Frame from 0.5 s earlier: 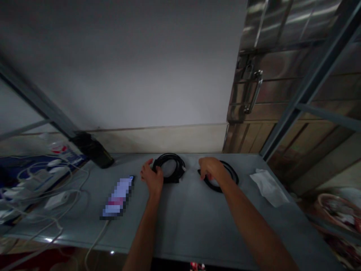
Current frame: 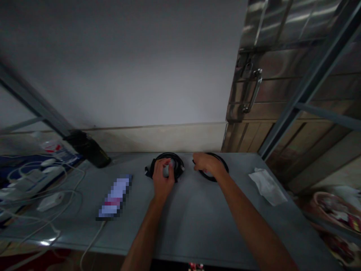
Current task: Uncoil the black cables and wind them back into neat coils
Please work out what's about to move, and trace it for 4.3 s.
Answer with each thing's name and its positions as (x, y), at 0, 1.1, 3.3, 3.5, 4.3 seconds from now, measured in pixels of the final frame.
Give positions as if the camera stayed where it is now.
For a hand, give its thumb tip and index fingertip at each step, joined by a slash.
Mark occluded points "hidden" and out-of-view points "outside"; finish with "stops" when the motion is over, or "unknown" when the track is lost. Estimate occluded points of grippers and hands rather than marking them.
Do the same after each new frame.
black coiled cable: (213, 166) (195, 167) (239, 162) (224, 154) (165, 161)
left hand: (172, 165)/(171, 161) (184, 165)/(185, 170) (140, 163)/(139, 159) (145, 161)/(146, 157) unknown
right hand: (193, 171)/(195, 168) (188, 163)/(184, 159) unknown

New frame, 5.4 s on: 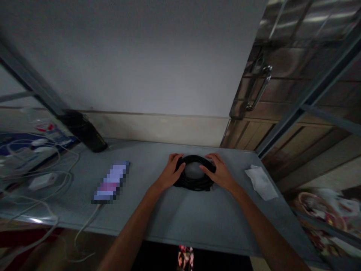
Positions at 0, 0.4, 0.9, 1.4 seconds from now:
black coiled cable: (194, 174) (202, 177) stops
black coiled cable: (194, 170) (202, 172) (206, 173) (206, 173)
left hand: (184, 164)/(185, 155) (193, 165)/(193, 157) (173, 151)/(176, 151) (161, 149)/(163, 150)
right hand: (201, 168)/(203, 159) (211, 161)/(209, 160) (223, 152)/(222, 155) (230, 148)/(230, 153)

